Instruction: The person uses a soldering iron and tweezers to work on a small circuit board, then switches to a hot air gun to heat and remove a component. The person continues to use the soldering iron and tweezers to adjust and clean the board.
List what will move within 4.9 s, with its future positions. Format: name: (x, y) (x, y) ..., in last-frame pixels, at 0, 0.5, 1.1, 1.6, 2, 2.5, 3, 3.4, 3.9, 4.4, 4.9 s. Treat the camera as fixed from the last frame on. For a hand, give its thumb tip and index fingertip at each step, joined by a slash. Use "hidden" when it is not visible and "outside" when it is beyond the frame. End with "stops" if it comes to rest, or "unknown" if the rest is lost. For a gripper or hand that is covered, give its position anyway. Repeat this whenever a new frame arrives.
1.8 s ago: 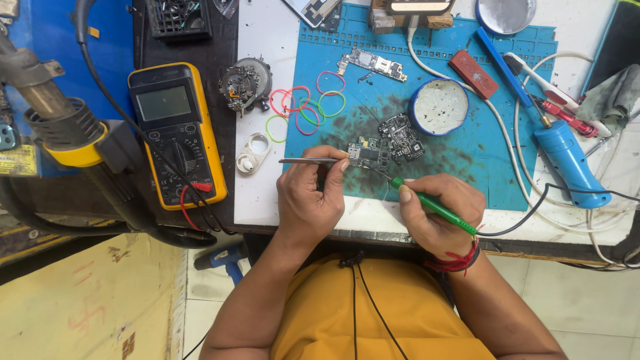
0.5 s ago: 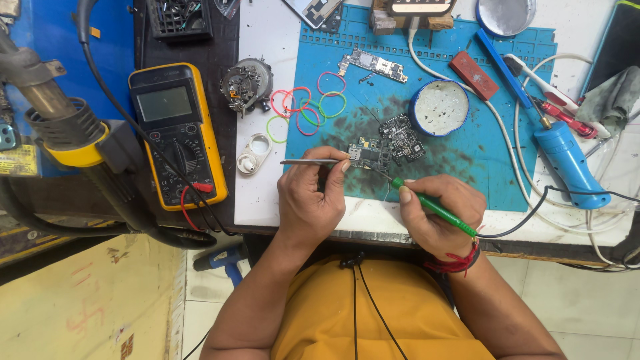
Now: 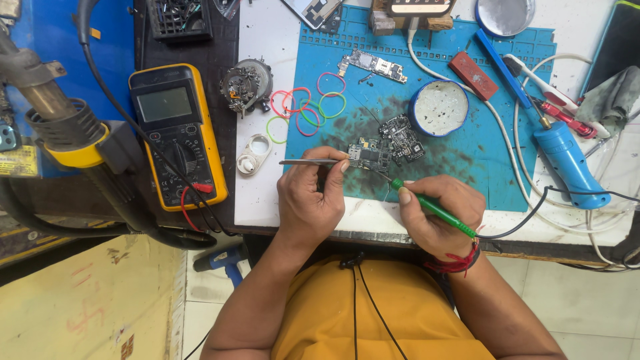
green soldering iron: (425, 203) (424, 203) (424, 204) (424, 204) (423, 204) (422, 204) (423, 202) (422, 205) (423, 204) (456, 205) (521, 180)
metal tweezers: (320, 162) (320, 162) (320, 162) (321, 163) (320, 163) (320, 163) (319, 162) (319, 162) (320, 161) (311, 160) (386, 109)
left hand: (346, 161)/(341, 156) (346, 161)/(341, 157) (345, 161)/(340, 157) (346, 161)/(341, 157) (344, 161)/(340, 156) (345, 162)/(341, 157) (344, 161)/(340, 156) (344, 161)/(340, 156) (345, 161)/(340, 156) (345, 160)/(339, 151) (414, 118)/(412, 105)
right hand: (406, 188)/(412, 185) (404, 188)/(410, 186) (404, 188)/(411, 187) (404, 189)/(411, 187) (403, 188)/(410, 187) (402, 189)/(410, 188) (403, 189)/(410, 187) (403, 190)/(410, 189) (406, 190)/(412, 190) (440, 186)/(442, 167) (525, 178)/(521, 157)

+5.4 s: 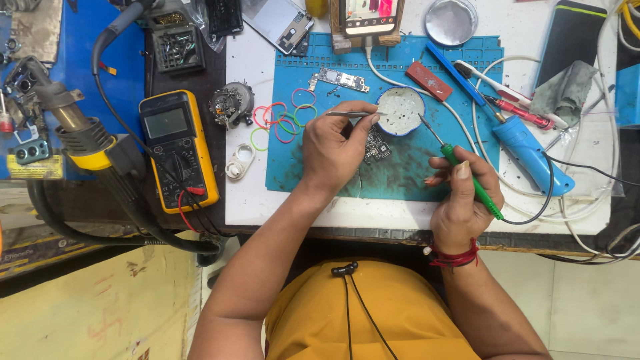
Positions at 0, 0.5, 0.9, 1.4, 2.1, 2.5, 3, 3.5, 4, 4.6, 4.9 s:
green soldering iron: (462, 169) (460, 168) (458, 168) (447, 176) (390, 197) (388, 196) (385, 195) stops
metal tweezers: (356, 114) (350, 110) (352, 111) (288, 150) (280, 177) stops
left hand: (373, 116)/(373, 109) (369, 113)/(368, 106) (371, 112)/(369, 106) (320, 146)/(318, 140) (303, 173)/(300, 167) stops

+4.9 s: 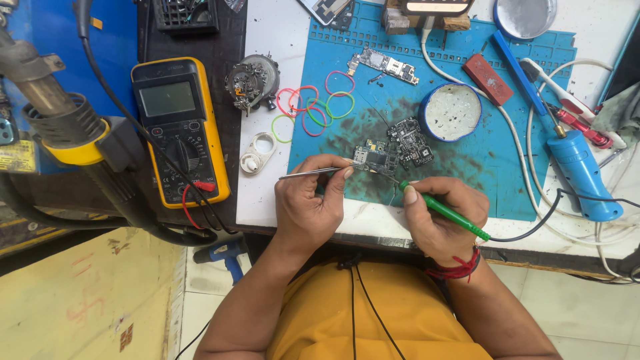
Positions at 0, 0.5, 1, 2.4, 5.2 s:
metal tweezers: (320, 172) (320, 172) (320, 172) (321, 171) (322, 191)
left hand: (348, 168)/(344, 163) (348, 168)/(344, 163) (349, 168)/(344, 163) (348, 168)/(345, 164) (356, 187)/(351, 175)

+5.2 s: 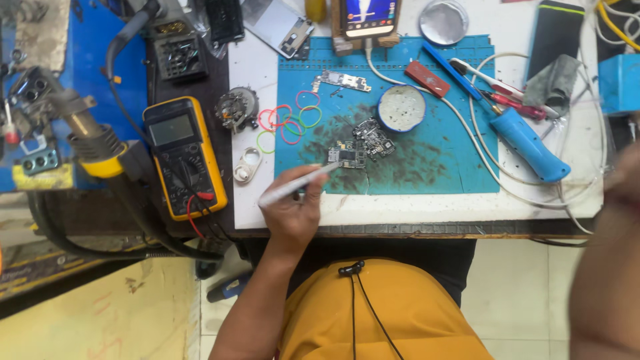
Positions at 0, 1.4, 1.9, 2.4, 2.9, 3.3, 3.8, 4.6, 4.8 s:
metal tweezers: (298, 184) (387, 265) (370, 220) (421, 204) (407, 185) stops
black and yellow hot air gun: (104, 165) (184, 144) (381, 172) (296, 156) (306, 120) (303, 119) (307, 120) stops
left hand: (326, 177)/(320, 168) (216, 222)/(184, 214) (358, 321)/(351, 307) (228, 178)/(233, 167) (296, 60)/(287, 92) (301, 67)/(291, 95) (310, 67)/(298, 96) stops

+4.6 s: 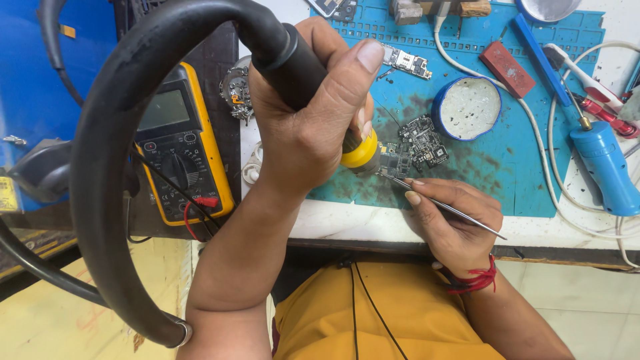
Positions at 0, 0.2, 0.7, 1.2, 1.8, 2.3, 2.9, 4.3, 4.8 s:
black and yellow hot air gun: (358, 149) (359, 151) (361, 151) (360, 151) (371, 158) (368, 157) (361, 152) stops
left hand: (371, 55)/(344, 98) (374, 55)/(346, 97) (377, 53)/(348, 88) (377, 54)/(348, 91) (401, 78)/(367, 115) (398, 69)/(367, 110) (381, 55)/(349, 99) stops

